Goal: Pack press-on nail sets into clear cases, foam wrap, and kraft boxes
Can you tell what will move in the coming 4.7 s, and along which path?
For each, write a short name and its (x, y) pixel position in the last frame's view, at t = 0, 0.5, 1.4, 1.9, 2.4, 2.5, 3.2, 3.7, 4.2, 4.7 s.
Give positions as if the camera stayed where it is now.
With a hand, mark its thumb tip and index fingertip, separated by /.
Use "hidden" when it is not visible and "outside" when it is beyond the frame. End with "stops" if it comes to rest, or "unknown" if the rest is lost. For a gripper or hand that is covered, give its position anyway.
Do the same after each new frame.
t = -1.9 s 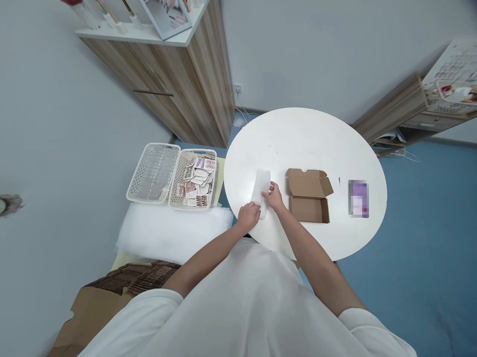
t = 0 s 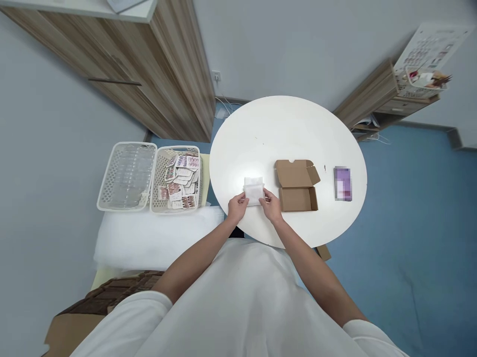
white foam-wrapped nail case: (254, 191) (300, 197) (302, 200) hidden hidden hidden hidden hidden hidden hidden
kraft cardboard box: (297, 189) (297, 189) (303, 188) (304, 205) (299, 208) (299, 209) (286, 219) (286, 222) (288, 222) (297, 221)
left hand: (249, 199)/(248, 193) (294, 209)/(292, 196) (280, 177)/(286, 178) (283, 198)/(286, 195) (290, 217)/(283, 202) (291, 220)/(285, 204) (271, 215)/(267, 205) (272, 220)/(271, 205) (272, 218)/(269, 207) (285, 224)/(280, 214)
right hand: (262, 199)/(263, 188) (306, 205)/(305, 193) (331, 178)/(313, 179) (333, 202)/(315, 196) (312, 220)/(312, 205) (309, 224)/(311, 207) (307, 218)/(301, 210) (309, 223)/(303, 216) (307, 224)/(305, 218) (313, 228)/(313, 221)

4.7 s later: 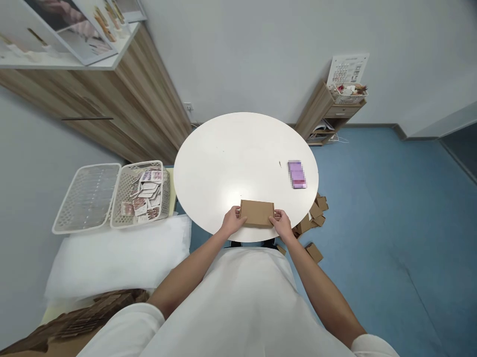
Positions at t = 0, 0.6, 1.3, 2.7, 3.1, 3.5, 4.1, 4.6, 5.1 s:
kraft cardboard box: (257, 213) (340, 218) hidden hidden hidden hidden hidden hidden hidden
card of purple press-on nails: hidden hidden hidden hidden (134, 186) (137, 192) (167, 207) (226, 214) (245, 210)
left hand: (245, 217)/(242, 209) (331, 223)/(324, 206) (244, 217)/(239, 209) (133, 190)/(135, 188) (132, 191)/(136, 192) (132, 195)/(130, 193) (159, 214)/(157, 203) (219, 224)/(219, 206) (240, 218)/(239, 205)
right hand: (272, 217)/(274, 212) (345, 229)/(354, 225) (267, 206)/(262, 201) (138, 189)/(131, 183) (134, 188)/(132, 184) (139, 191)/(136, 188) (171, 211)/(174, 198) (231, 220)/(233, 205) (250, 217)/(249, 203)

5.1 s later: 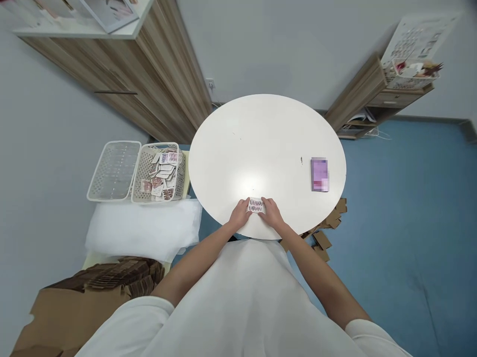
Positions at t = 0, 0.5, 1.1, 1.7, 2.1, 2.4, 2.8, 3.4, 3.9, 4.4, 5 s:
card of purple press-on nails: (256, 205) (255, 202) (232, 192) (212, 179) stops
clear hinged plastic case: hidden hidden hidden hidden hidden hidden hidden hidden (106, 198) (104, 196) (141, 183)
left hand: (250, 212)/(251, 199) (250, 218)/(252, 208) (228, 208)/(229, 197) (209, 195)/(209, 185) (208, 193)/(207, 182) (208, 201)/(207, 189) (204, 218)/(205, 208) (120, 213)/(110, 206) (98, 200)/(98, 195) (93, 202)/(89, 193) (131, 182)/(134, 177)
right hand: (260, 213)/(260, 199) (260, 218)/(259, 207) (234, 210)/(234, 199) (213, 195)/(216, 186) (212, 193)/(214, 183) (215, 198)/(216, 187) (216, 214)/(211, 213) (152, 196)/(149, 192) (107, 201)/(114, 198) (110, 200)/(114, 192) (150, 184)/(153, 178)

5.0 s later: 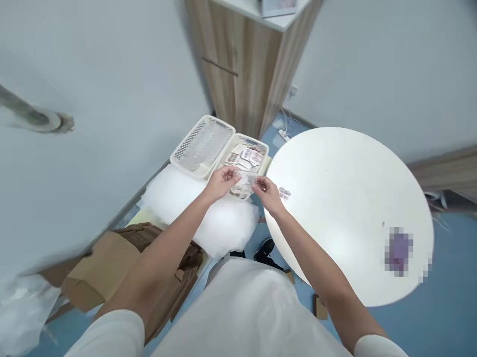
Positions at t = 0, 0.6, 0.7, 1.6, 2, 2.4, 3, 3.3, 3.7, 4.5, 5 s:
clear hinged plastic case: (245, 180) (359, 260) (360, 261) (363, 260) (369, 266) (375, 272) (373, 269) (366, 267) (355, 259) (336, 247) (338, 240)
left hand: (241, 178)/(239, 171) (356, 270)/(342, 249) (359, 276)/(344, 258) (352, 262)/(347, 233) (357, 279)/(361, 248) (365, 286)/(368, 256) (360, 274)/(354, 249) (353, 270)/(346, 254) (343, 267)/(339, 253) (320, 253)/(321, 245) (320, 249)/(323, 241)
right hand: (254, 186)/(253, 179) (374, 267)/(366, 259) (379, 270)/(369, 262) (374, 273)/(370, 269) (380, 277)/(375, 271) (374, 291)/(376, 270) (384, 294)/(380, 269) (386, 268)/(375, 255) (371, 258)/(362, 247) (338, 265)/(340, 252) (340, 262)/(338, 248)

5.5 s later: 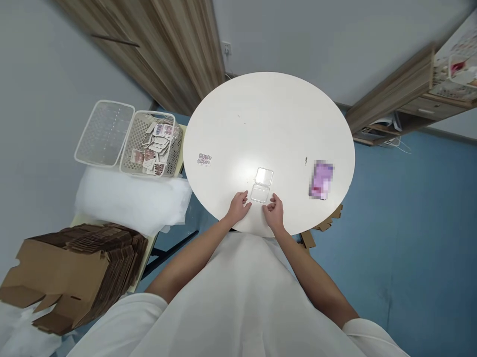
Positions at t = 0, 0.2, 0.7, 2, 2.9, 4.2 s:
card of purple press-on nails: (204, 159) (204, 159) (205, 160) (261, 193) (261, 194) (239, 206)
clear hinged plastic case: (261, 187) (261, 187) (261, 187) (261, 187) (263, 188) (241, 203)
left hand: (250, 204)/(250, 193) (221, 189)/(220, 181) (202, 167)/(202, 152) (255, 201)/(259, 187) (254, 201)/(253, 188) (232, 203)/(235, 194)
right hand: (267, 207)/(274, 195) (251, 196)/(258, 185) (211, 168)/(215, 154) (265, 203)/(268, 188) (267, 201)/(271, 186) (255, 200)/(254, 192)

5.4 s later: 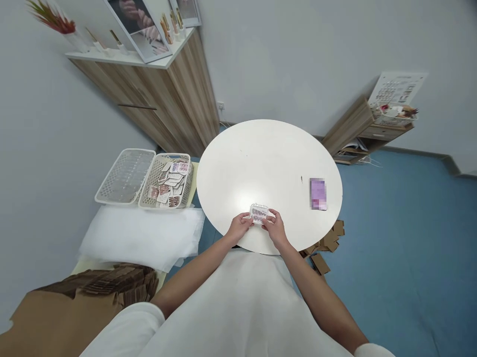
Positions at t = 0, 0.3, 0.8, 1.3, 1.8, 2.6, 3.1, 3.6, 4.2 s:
card of purple press-on nails: (259, 215) (252, 209) (217, 193) (211, 183) stops
clear hinged plastic case: (259, 213) (252, 209) (217, 192) (212, 182) stops
left hand: (253, 218)/(252, 215) (248, 217)/(242, 208) (215, 201)/(210, 191) (209, 195)/(207, 183) (211, 196)/(205, 183) (176, 235)/(169, 232) (156, 238)/(156, 237) (154, 239)/(158, 239) (151, 238)/(150, 239)
right hand: (263, 218)/(269, 210) (256, 215)/(260, 203) (220, 198)/(227, 187) (214, 192)/(220, 180) (213, 194)/(223, 178) (195, 226)/(190, 217) (165, 245)/(159, 235) (158, 240)/(153, 232) (157, 223)/(158, 223)

